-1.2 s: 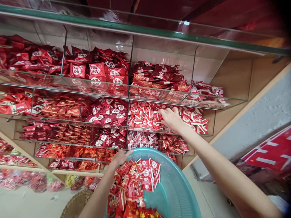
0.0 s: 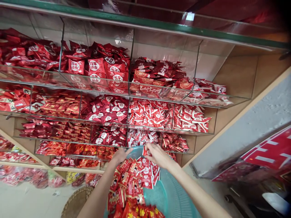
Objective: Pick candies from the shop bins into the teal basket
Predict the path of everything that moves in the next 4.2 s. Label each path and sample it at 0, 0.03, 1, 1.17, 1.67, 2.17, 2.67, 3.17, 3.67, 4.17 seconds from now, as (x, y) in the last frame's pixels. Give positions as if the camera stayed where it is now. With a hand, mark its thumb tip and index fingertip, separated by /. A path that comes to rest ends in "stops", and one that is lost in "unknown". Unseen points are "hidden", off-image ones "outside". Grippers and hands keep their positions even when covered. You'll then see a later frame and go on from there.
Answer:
small red and white candy packet: (147, 151) (146, 155) (145, 160) stops
small red and white candy packet: hidden hidden hidden hidden (156, 115) (152, 155) (154, 160) stops
right hand: (147, 155)/(147, 153) (147, 157)/(146, 155) (152, 128)/(151, 128) (156, 116)/(158, 115) (156, 115)/(157, 114) (153, 158)/(151, 154) (158, 163)/(153, 159) (154, 159)/(151, 156) (156, 161)/(153, 157) (154, 160)/(151, 156)

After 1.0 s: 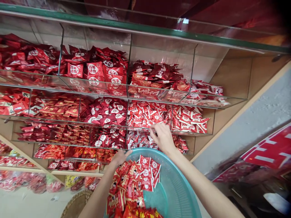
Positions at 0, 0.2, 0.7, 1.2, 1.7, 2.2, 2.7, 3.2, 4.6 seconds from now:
small red and white candy packet: hidden hidden (155, 117) (152, 157) (154, 162) stops
right hand: (151, 130)/(150, 130) (155, 118)/(157, 117) (155, 117)/(156, 116) (153, 160)/(151, 156) (157, 165)/(153, 161) (154, 161)/(151, 158) (156, 163)/(153, 159) (153, 162)/(151, 158) (159, 120)/(156, 120)

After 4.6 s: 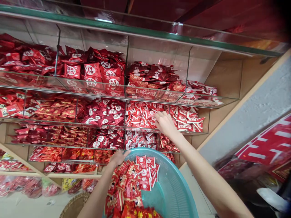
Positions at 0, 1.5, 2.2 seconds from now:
small red and white candy packet: hidden (158, 136) (157, 183)
right hand: (157, 120)/(154, 120) (163, 136)/(164, 139) (159, 186)/(164, 184)

